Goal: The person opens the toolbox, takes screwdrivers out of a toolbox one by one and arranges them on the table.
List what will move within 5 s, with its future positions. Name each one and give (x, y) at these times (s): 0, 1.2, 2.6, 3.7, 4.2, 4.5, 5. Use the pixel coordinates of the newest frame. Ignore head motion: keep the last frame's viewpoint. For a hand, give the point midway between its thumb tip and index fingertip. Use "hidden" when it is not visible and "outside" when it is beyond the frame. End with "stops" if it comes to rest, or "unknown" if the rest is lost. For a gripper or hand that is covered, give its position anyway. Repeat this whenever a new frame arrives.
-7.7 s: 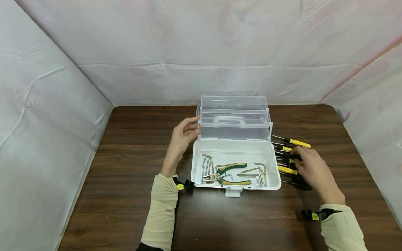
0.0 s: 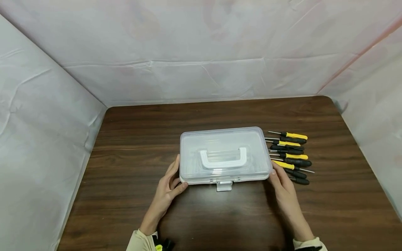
left hand: (182, 170) (182, 169) (181, 170) (219, 177) stops
right hand: (270, 167) (226, 189) (227, 187) (248, 187) (240, 177) stops

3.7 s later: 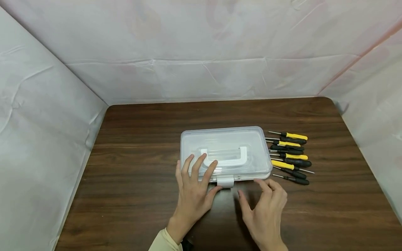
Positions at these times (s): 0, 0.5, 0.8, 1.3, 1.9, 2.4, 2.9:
white plastic toolbox with clear lid: (225, 155) (225, 155) (224, 154) (224, 155) (215, 150) (190, 140) (169, 128)
left hand: (219, 177) (219, 176) (219, 176) (218, 176) (209, 171) (183, 159) (161, 144)
right hand: (248, 187) (240, 177) (241, 176) (241, 175) (230, 171) (203, 159) (180, 143)

